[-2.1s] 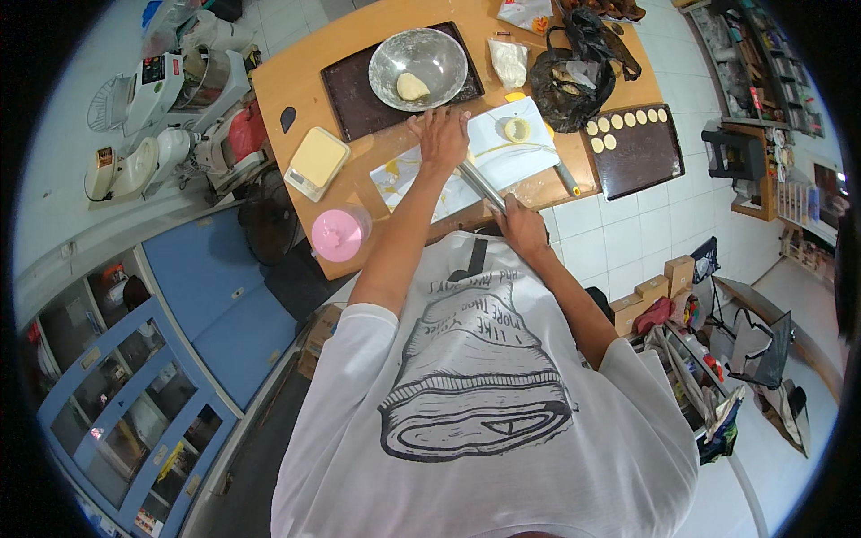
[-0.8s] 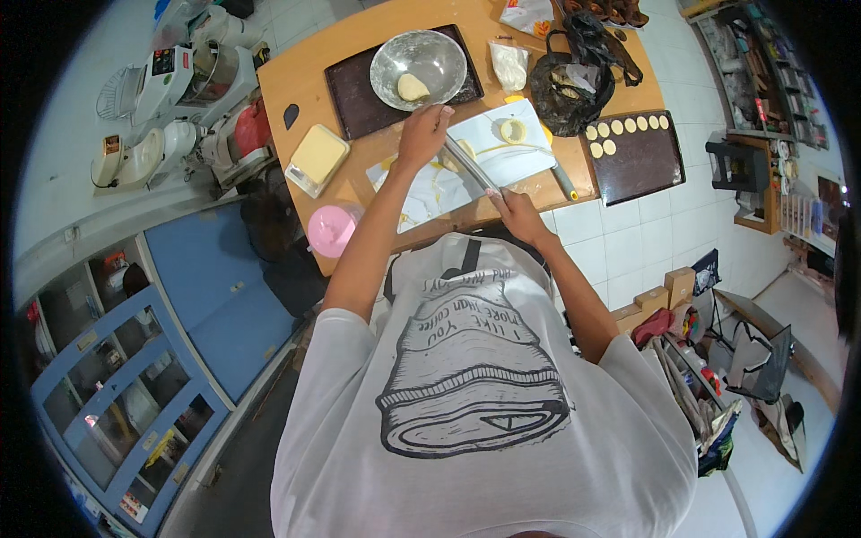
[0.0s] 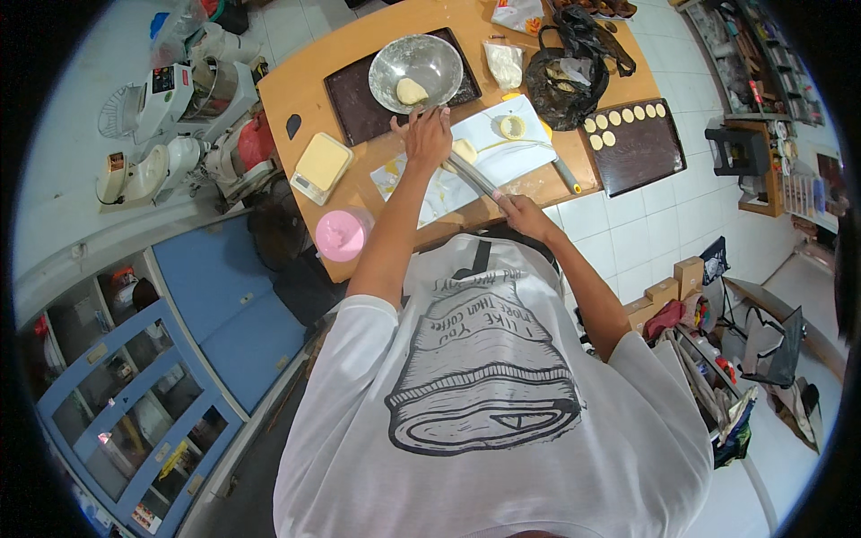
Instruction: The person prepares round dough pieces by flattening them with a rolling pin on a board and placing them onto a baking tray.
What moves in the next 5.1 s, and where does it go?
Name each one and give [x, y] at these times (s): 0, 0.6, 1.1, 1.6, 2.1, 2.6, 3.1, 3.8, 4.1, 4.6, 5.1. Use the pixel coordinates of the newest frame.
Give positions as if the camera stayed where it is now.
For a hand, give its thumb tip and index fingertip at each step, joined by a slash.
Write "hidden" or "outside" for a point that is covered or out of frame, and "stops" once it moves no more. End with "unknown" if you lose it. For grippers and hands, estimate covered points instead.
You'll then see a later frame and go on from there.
metal rolling pin: [470, 172] [462, 177] [468, 175] [474, 180] [479, 177] [481, 174] [491, 173] [488, 166] [485, 168] [478, 174] [473, 178]
left hand: [446, 113]/[444, 111] [431, 129]/[424, 111] [442, 123]/[440, 103] [450, 114]/[443, 103] [461, 104]/[444, 98] [474, 97]/[449, 93] [485, 88]/[470, 87] [474, 86]/[471, 86] [467, 109]/[453, 94] [448, 127]/[441, 106] [443, 139]/[432, 115]
right hand: [497, 194]/[506, 216] [492, 209]/[502, 202] [495, 202]/[502, 210] [494, 207]/[508, 208] [499, 203]/[510, 205] [504, 194]/[515, 220] [515, 180]/[522, 209] [519, 176]/[520, 202] [515, 186]/[521, 190] [506, 199]/[514, 187] [505, 207]/[508, 188]

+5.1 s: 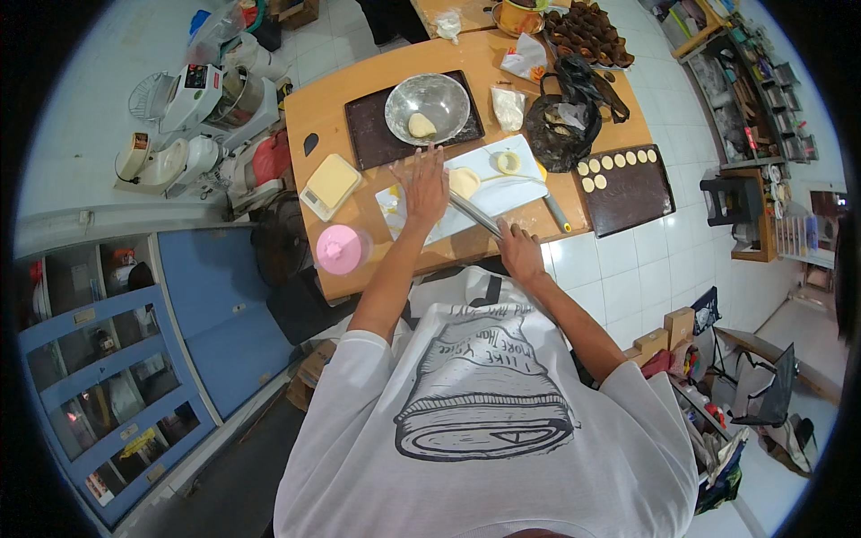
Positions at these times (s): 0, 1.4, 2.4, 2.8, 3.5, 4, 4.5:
metal rolling pin: [470, 210] [479, 192] [488, 186] [486, 193] [486, 191] [469, 181] [504, 163]
left hand: [445, 171]/[438, 148] [449, 133]/[436, 120] [458, 120]/[453, 112] [454, 135]/[442, 122] [452, 121]/[447, 121] [428, 133]/[421, 125] [460, 198]/[439, 181]
right hand: [498, 240]/[501, 223] [531, 191]/[538, 190] [533, 195]/[539, 196] [527, 207]/[533, 204] [529, 195]/[529, 216] [505, 207]/[511, 216] [524, 189]/[532, 215]

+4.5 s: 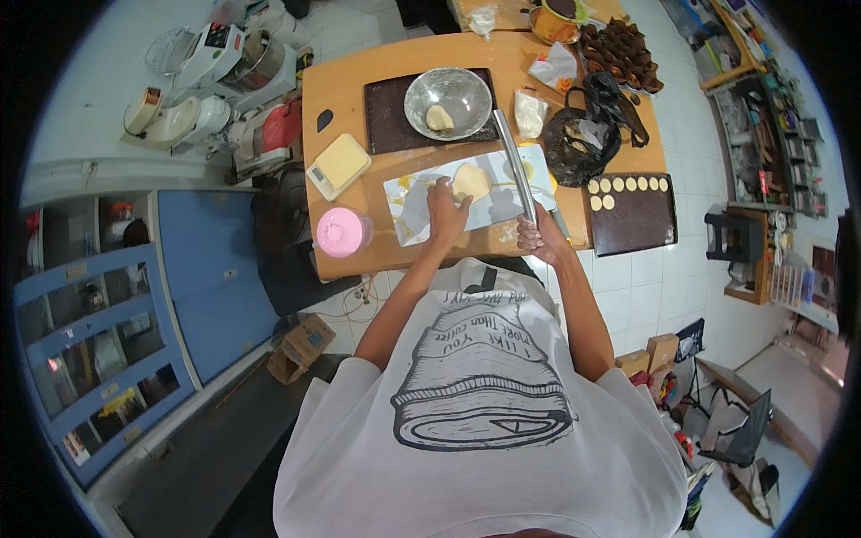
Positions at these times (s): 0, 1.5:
metal rolling pin: [517, 169] [462, 221]
flattened dough piece: [471, 182] [442, 204]
left hand: [467, 197]/[448, 177] [412, 188]/[404, 176]
right hand: [532, 198]/[536, 226] [501, 222]/[521, 245]

